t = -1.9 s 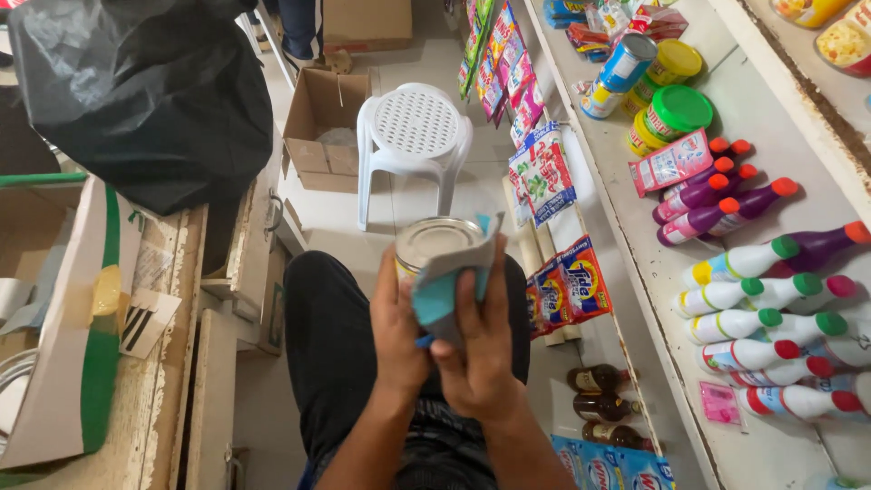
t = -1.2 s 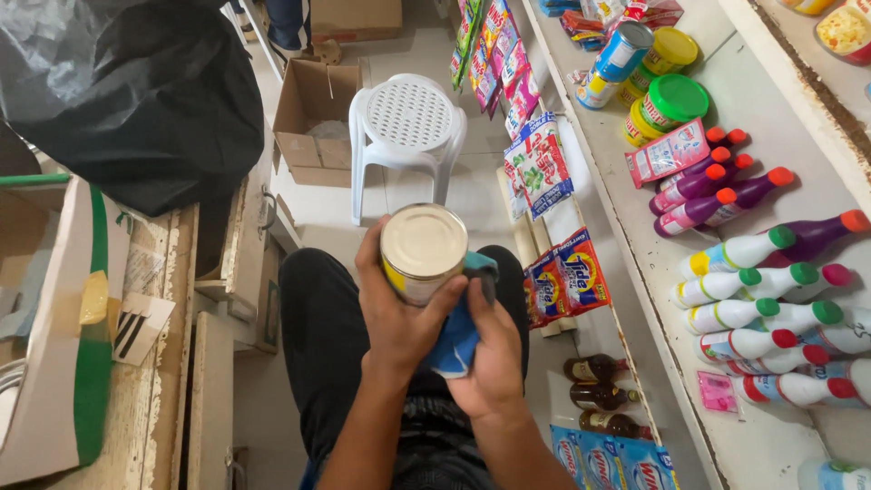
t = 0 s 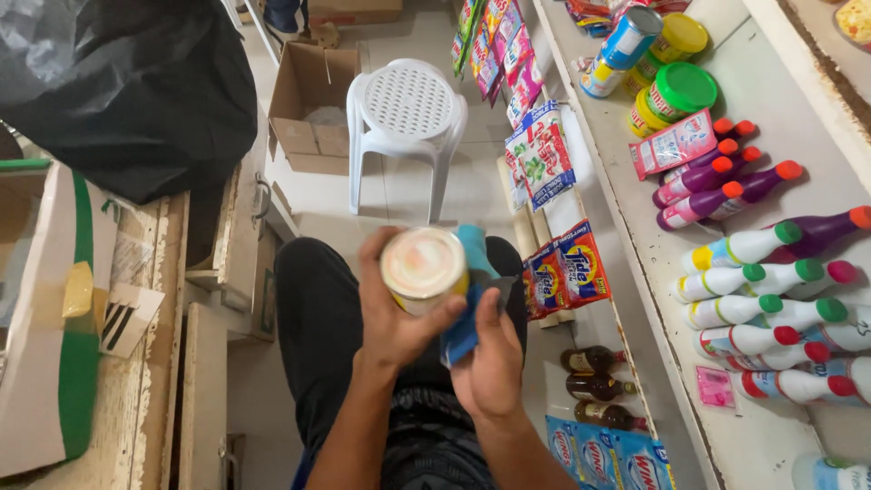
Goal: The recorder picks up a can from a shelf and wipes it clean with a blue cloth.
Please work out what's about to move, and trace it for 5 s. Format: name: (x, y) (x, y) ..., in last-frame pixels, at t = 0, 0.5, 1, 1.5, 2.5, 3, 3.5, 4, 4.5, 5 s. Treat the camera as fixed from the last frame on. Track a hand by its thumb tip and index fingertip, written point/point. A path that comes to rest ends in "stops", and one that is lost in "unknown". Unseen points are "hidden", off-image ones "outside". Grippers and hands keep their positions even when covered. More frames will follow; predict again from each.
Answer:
tin can with yellow and white label: (423, 272) (432, 274) (439, 284) (444, 293) (430, 286) (432, 281) (428, 280) (440, 279) (437, 289) (418, 303)
blue and grey cloth: (472, 293) (507, 288) (486, 272) (497, 252) (472, 261) (481, 252) (454, 347) (488, 247) (479, 256) (428, 261)
left hand: (461, 302)/(393, 232) (475, 312)/(413, 235) (488, 323)/(421, 233) (487, 329)/(436, 239) (469, 314)/(416, 233) (468, 314)/(421, 232) (472, 307)/(390, 231) (479, 308)/(422, 230) (483, 320)/(430, 239) (463, 336)/(420, 266)
right hand: (500, 297)/(458, 269) (523, 358)/(479, 323) (509, 343)/(488, 279) (517, 321)/(483, 271) (498, 311)/(465, 294) (525, 308)/(484, 258) (478, 295)/(450, 260) (507, 296)/(476, 270) (498, 314)/(475, 297) (455, 302)/(433, 300)

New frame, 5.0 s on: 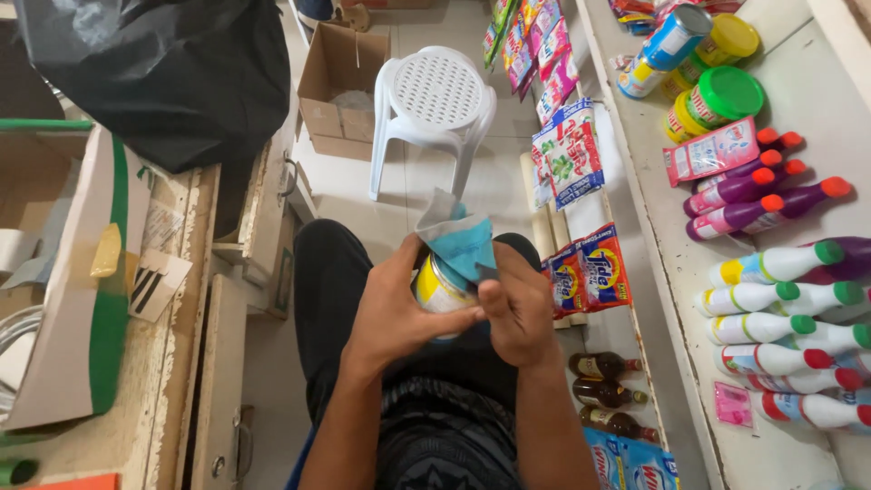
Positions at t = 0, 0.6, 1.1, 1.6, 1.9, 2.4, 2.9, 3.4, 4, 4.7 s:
tin can with yellow and white label: (444, 286) (428, 255) (441, 272) (458, 268) (463, 285) (443, 302) (451, 307) (448, 301) (435, 279) (444, 287)
blue and grey cloth: (460, 242) (482, 257) (463, 347) (515, 271) (506, 238) (450, 260) (454, 265) (460, 266) (460, 280) (478, 274)
left hand: (487, 321)/(448, 249) (462, 281)/(413, 212) (487, 308)/(405, 229) (496, 300)/(421, 220) (497, 328)/(449, 233) (486, 329)/(443, 249) (495, 339)/(461, 264) (483, 331)/(452, 262) (472, 309)/(433, 238) (487, 329)/(452, 235)
right hand: (487, 285)/(460, 283) (468, 331)/(467, 273) (507, 292)/(460, 263) (512, 300)/(497, 253) (526, 300)/(514, 260) (485, 310)/(447, 279) (501, 309)/(457, 290) (496, 317)/(467, 297) (499, 322)/(466, 312) (517, 294)/(486, 282)

